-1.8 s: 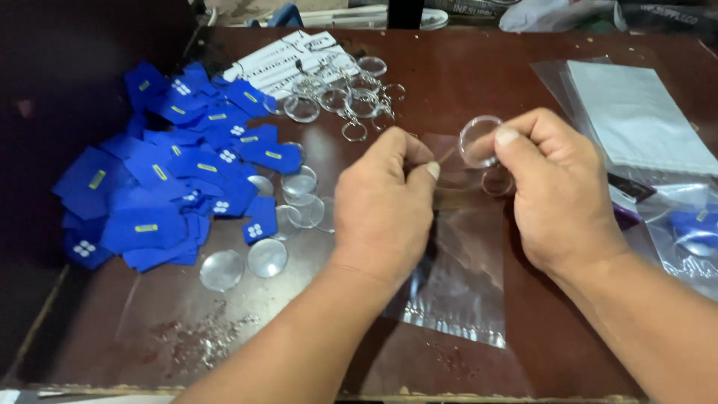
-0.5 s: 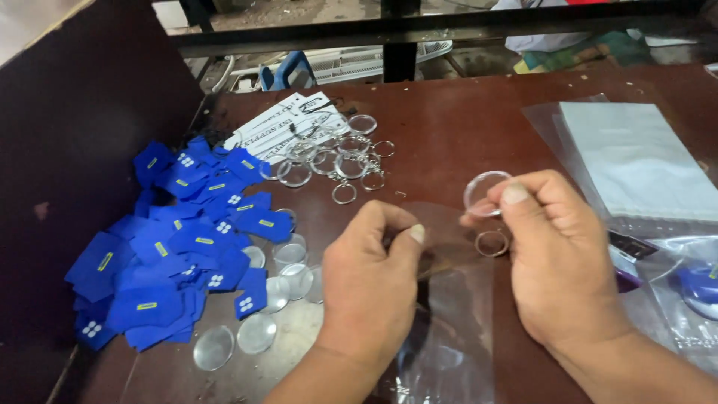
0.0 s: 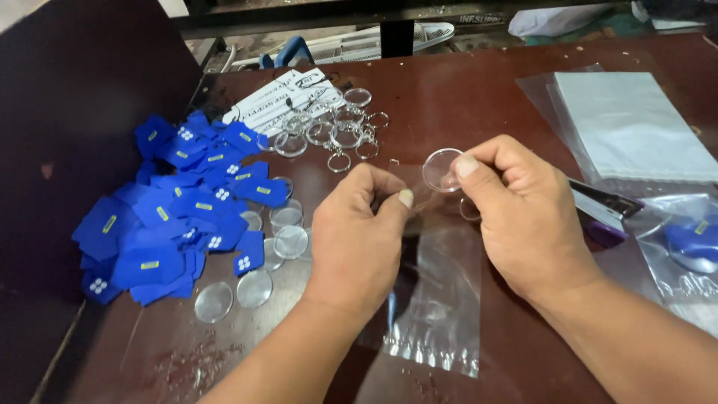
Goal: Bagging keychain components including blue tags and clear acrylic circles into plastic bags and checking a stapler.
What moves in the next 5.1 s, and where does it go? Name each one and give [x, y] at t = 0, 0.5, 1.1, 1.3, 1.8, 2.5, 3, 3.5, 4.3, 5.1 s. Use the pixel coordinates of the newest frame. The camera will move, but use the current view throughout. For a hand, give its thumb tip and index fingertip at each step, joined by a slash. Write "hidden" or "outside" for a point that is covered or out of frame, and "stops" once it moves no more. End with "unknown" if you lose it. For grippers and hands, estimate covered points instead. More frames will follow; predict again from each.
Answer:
clear plastic bag: [432, 269] [429, 273] [431, 267] [429, 269] [428, 278] [429, 268] [428, 277] [423, 278] [422, 288] [430, 257]
clear round acrylic keychain with metal ring: [449, 176] [460, 166] [467, 163] [468, 165] [452, 176] [470, 166] [462, 171] [447, 182] [429, 197] [470, 131]
left hand: [400, 198]/[402, 203] [402, 201]/[402, 207] [398, 197]/[398, 203] [398, 197]/[401, 202] [402, 199]/[404, 203] [406, 201]/[408, 204] [397, 204]/[397, 208] [398, 204]/[401, 206] [394, 203]/[391, 212] [395, 189]/[399, 187]
right hand: [464, 165]/[452, 181] [477, 155]/[467, 171] [483, 148]/[472, 162] [483, 149]/[476, 163] [465, 161]/[456, 179] [488, 153]/[476, 166] [479, 156]/[471, 167] [459, 166]/[453, 176] [440, 183]/[434, 192] [475, 127]/[476, 130]

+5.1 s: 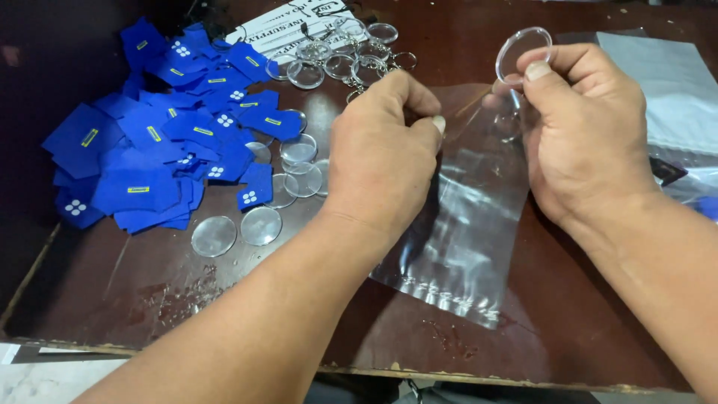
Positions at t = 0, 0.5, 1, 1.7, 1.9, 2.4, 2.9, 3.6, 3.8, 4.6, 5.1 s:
clear plastic bag: [460, 204] [454, 206] [452, 211] [452, 214] [453, 213] [453, 214] [455, 211] [456, 211] [456, 208] [443, 161] [423, 185]
clear round acrylic keychain with metal ring: [521, 67] [504, 83] [489, 96] [508, 86] [494, 100] [482, 111] [504, 88] [486, 109] [480, 114] [503, 152] [473, 172]
left hand: [429, 126]/[435, 123] [424, 131]/[429, 131] [426, 131]/[429, 138] [427, 137]/[428, 139] [427, 136]/[428, 140] [427, 132]/[428, 139] [428, 136]/[429, 138] [432, 128]/[431, 142] [428, 125]/[428, 139] [410, 76]/[408, 86] [390, 112]/[399, 104]
right hand: [527, 64]/[529, 66] [515, 78]/[511, 83] [499, 95]/[496, 95] [518, 81]/[517, 80] [510, 92]/[504, 93] [491, 102]/[488, 109] [518, 83]/[517, 91] [503, 94]/[495, 103] [493, 98]/[486, 101] [554, 73]/[550, 64] [485, 191]/[471, 177]

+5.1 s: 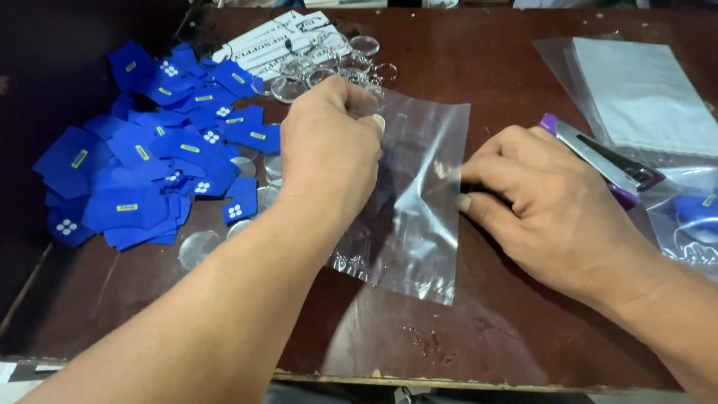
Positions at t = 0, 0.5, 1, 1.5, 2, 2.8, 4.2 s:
clear plastic bag: [404, 193] [417, 173] [444, 180] [452, 210] [439, 189] [439, 182] [442, 190]
clear round acrylic keychain with metal ring: [451, 180] [467, 188] [541, 145] [500, 63] [554, 36] [540, 45] [483, 49]
left hand: [369, 124]/[378, 116] [372, 101]/[376, 103] [394, 129]/[402, 104] [415, 139]/[426, 137] [395, 127]/[399, 112] [410, 119]/[418, 107] [416, 117]/[416, 118]
right hand: [464, 198]/[450, 185] [481, 212]/[460, 179] [539, 142]/[513, 110] [509, 53]/[507, 33] [570, 23]/outside [510, 51]/[527, 34] [481, 36]/[494, 24]

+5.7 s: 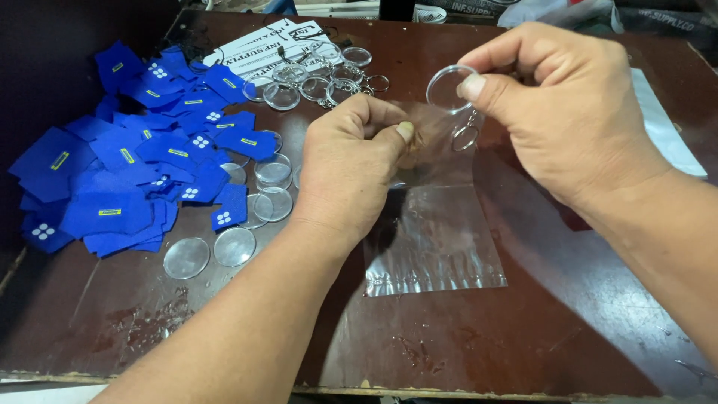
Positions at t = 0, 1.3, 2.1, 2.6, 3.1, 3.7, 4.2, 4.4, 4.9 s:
clear round acrylic keychain with metal ring: [454, 98] [467, 97] [453, 117] [459, 109] [461, 105] [452, 124] [452, 125] [447, 133] [454, 127]
right hand: [463, 83]/[460, 74] [469, 85]/[476, 74] [457, 107]/[455, 100] [460, 100]/[468, 97] [469, 96]/[473, 93] [465, 111]/[462, 109] [467, 114]/[462, 114] [462, 122]/[456, 121] [468, 115]/[460, 112]

